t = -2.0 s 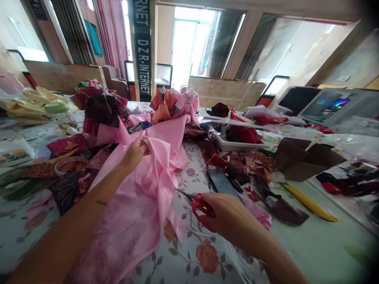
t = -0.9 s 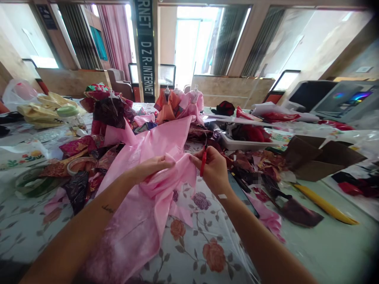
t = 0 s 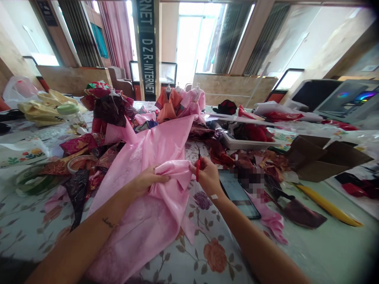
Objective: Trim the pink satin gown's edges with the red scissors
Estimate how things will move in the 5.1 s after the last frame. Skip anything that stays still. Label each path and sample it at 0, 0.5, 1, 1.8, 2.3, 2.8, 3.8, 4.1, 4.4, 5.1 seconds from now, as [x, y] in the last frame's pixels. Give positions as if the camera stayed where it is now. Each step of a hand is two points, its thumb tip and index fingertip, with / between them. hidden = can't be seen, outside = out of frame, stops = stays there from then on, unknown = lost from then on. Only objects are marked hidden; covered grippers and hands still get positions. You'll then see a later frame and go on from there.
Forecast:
pink satin gown fabric: [148, 189] [150, 192] [150, 194] [150, 178] [151, 180] [149, 181] stops
red-handled scissors: [198, 166] [202, 169] [200, 170] [189, 195] [187, 195] [185, 197] stops
left hand: [172, 177]/[174, 169] [171, 178]/[174, 178] [176, 179]/[177, 176] [173, 177]/[173, 170] [176, 181]/[176, 173] [176, 184]/[177, 173] [174, 179]/[175, 170] [174, 180]/[174, 170] stops
right hand: [190, 164]/[197, 166] [191, 165]/[196, 169] [190, 165]/[196, 166] [178, 196]/[191, 206] [176, 195]/[187, 208] [175, 197]/[185, 208] [174, 196]/[184, 207] [175, 196]/[185, 208] stops

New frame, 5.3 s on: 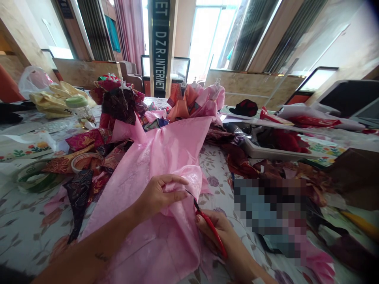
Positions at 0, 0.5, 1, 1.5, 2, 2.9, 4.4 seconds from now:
red-handled scissors: [203, 216] [204, 219] [204, 221] [203, 222] [203, 218] [213, 215] [203, 219]
left hand: [190, 194]/[189, 184] [190, 199]/[190, 186] [191, 204]/[193, 190] [192, 206]/[193, 190] [190, 198]/[191, 185] [171, 170]/[173, 160] [189, 197]/[185, 184]
right hand: [193, 217]/[205, 232] [194, 218]/[204, 234] [193, 221]/[200, 234] [190, 224]/[204, 235] [193, 218]/[203, 234] [202, 213]/[215, 230] [191, 221]/[203, 233]

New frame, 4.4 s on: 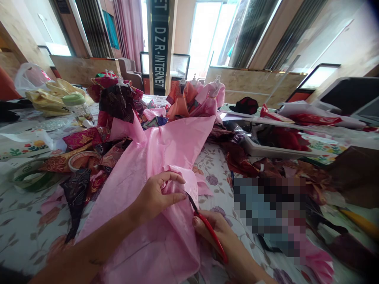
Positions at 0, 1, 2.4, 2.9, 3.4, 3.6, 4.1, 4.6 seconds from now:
left hand: [188, 196]/[184, 183] [190, 203]/[188, 187] [189, 201]/[190, 187] [190, 203]/[192, 188] [190, 199]/[190, 186] [186, 192]/[189, 186] [185, 201]/[189, 190] [185, 206]/[191, 195]

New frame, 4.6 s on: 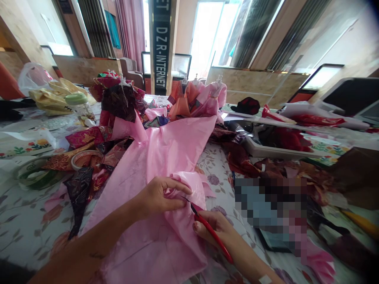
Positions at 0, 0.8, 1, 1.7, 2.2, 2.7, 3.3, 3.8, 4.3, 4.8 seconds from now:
red-handled scissors: [203, 221] [203, 221] [203, 220] [202, 222] [203, 222] [219, 211] [207, 215] [205, 215] [204, 217] [203, 219]
right hand: [190, 225]/[206, 235] [189, 225]/[208, 236] [190, 224]/[209, 235] [189, 226]/[203, 235] [191, 225]/[207, 235] [207, 209]/[223, 227] [193, 217]/[213, 230] [191, 218]/[208, 230] [190, 217]/[206, 230] [190, 222]/[197, 234]

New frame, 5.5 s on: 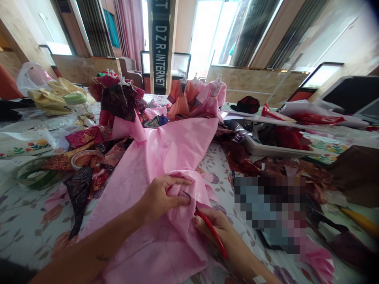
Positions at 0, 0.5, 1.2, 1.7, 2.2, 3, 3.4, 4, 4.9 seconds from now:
red-handled scissors: [203, 217] [204, 216] [202, 217] [202, 219] [203, 218] [211, 215] [206, 217] [205, 218] [205, 222]
left hand: [192, 201]/[192, 183] [190, 196]/[191, 181] [190, 200]/[193, 184] [192, 204]/[195, 188] [192, 202]/[195, 186] [178, 186]/[179, 183] [177, 179]/[185, 183] [190, 200]/[190, 183] [192, 207]/[193, 190]
right hand: [190, 220]/[201, 233] [190, 218]/[205, 230] [189, 218]/[201, 230] [189, 220]/[201, 231] [190, 219]/[204, 231] [194, 213]/[212, 228] [192, 215]/[204, 229] [192, 216]/[206, 231] [191, 225]/[203, 236]

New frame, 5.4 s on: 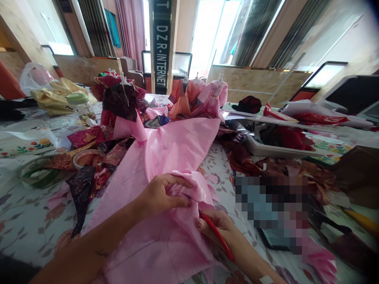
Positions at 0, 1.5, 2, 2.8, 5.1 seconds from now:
red-handled scissors: [207, 221] [205, 223] [203, 222] [220, 211] [211, 207]
left hand: [194, 205]/[194, 186] [194, 211]/[198, 192] [190, 212]/[194, 191] [175, 176]/[179, 169] [148, 177]/[153, 176]
right hand: [192, 223]/[209, 234] [191, 226]/[207, 235] [191, 224]/[208, 235] [205, 212]/[222, 224] [199, 205]/[217, 220]

